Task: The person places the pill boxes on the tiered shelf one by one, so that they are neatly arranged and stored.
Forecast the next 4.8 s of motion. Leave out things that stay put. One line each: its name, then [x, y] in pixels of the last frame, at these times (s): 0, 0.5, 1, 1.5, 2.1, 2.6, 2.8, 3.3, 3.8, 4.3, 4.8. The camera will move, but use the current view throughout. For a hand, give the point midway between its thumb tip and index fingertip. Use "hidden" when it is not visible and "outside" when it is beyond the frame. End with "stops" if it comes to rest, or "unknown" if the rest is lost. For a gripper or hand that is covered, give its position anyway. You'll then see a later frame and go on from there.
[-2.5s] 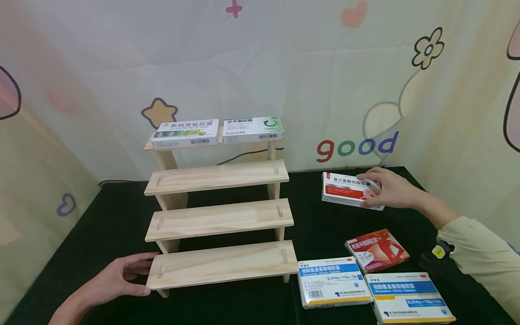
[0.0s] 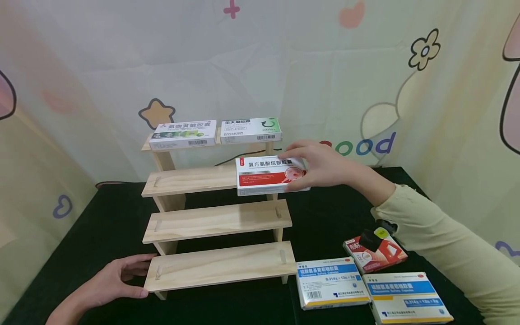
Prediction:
white pill box with red stripe: [272, 175] [243, 180] [224, 183] [210, 185] [195, 185] [187, 181] [186, 182] [183, 180] stops
right hand: [283, 173] [256, 177] [238, 179] [226, 183] [213, 182] [206, 180] [204, 180] [201, 179] [199, 179] [202, 179] [224, 179]

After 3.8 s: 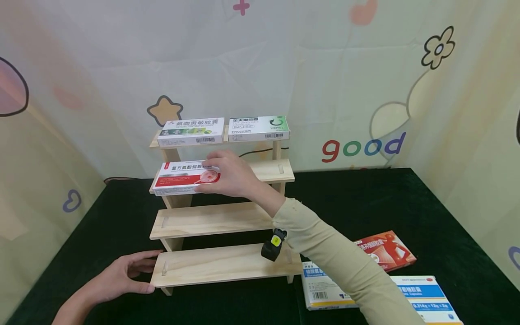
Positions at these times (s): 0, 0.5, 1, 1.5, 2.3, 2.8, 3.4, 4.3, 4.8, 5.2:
right hand: [206, 177] [209, 176] [231, 178] [257, 180] [299, 182] [335, 190] [360, 208] [379, 235] [376, 242] [375, 245]

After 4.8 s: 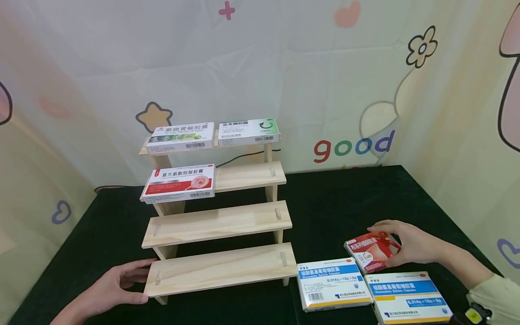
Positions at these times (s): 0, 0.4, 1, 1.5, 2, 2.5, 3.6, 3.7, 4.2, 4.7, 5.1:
red pill box: [375, 251] [374, 251] [369, 248] [367, 246] [368, 237] [361, 223] [339, 196] [335, 194] [316, 184] [292, 179] [274, 177]
right hand: [369, 240] [369, 242] [366, 241] [366, 238] [365, 228] [358, 213] [338, 188] [336, 186] [320, 176] [299, 172] [283, 171]

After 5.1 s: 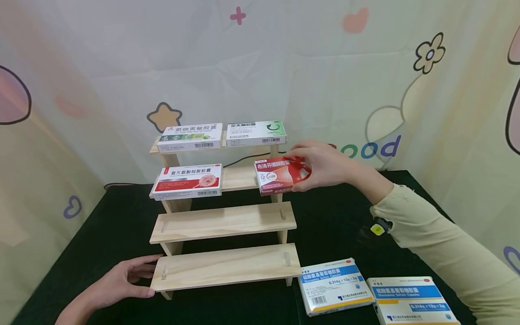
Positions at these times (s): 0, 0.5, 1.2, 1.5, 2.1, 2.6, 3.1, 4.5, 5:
red pill box: [283, 175] [269, 174] [259, 174] stops
right hand: [289, 173] [276, 173] [266, 173] [263, 173] [263, 172] [264, 173] [264, 171] [303, 181] [317, 191]

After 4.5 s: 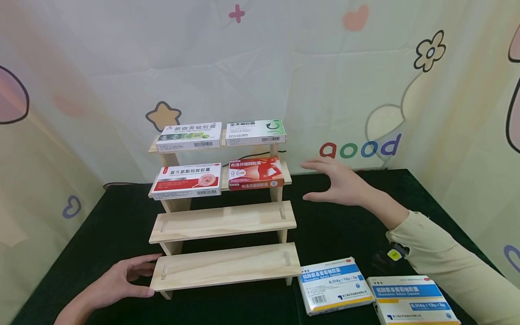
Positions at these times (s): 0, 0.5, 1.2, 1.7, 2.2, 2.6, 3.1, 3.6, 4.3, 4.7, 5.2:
white, blue and yellow pill box: [336, 285] [336, 285] [336, 285] [336, 285] [336, 285] [336, 285] [335, 286] [335, 286] [337, 286] [340, 284] [342, 277]
right hand: [303, 180] [316, 190] [327, 210] [332, 222] [339, 242] [342, 257] [344, 271] [343, 273] [345, 272] [347, 270] [350, 263]

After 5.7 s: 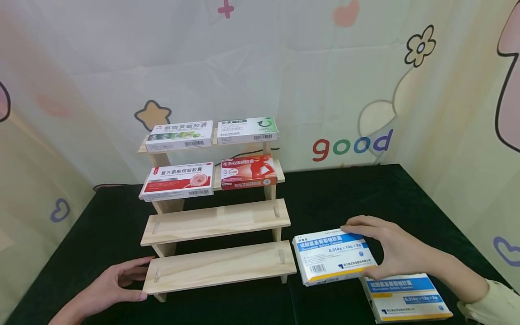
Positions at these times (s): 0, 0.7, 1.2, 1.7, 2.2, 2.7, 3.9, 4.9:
white, blue and yellow pill box: [335, 255] [313, 237] [295, 231] [277, 232] [253, 231] [235, 233] [194, 236] [179, 231]
right hand: [345, 244] [327, 226] [310, 220] [293, 220] [271, 222] [254, 225] [220, 227] [204, 224]

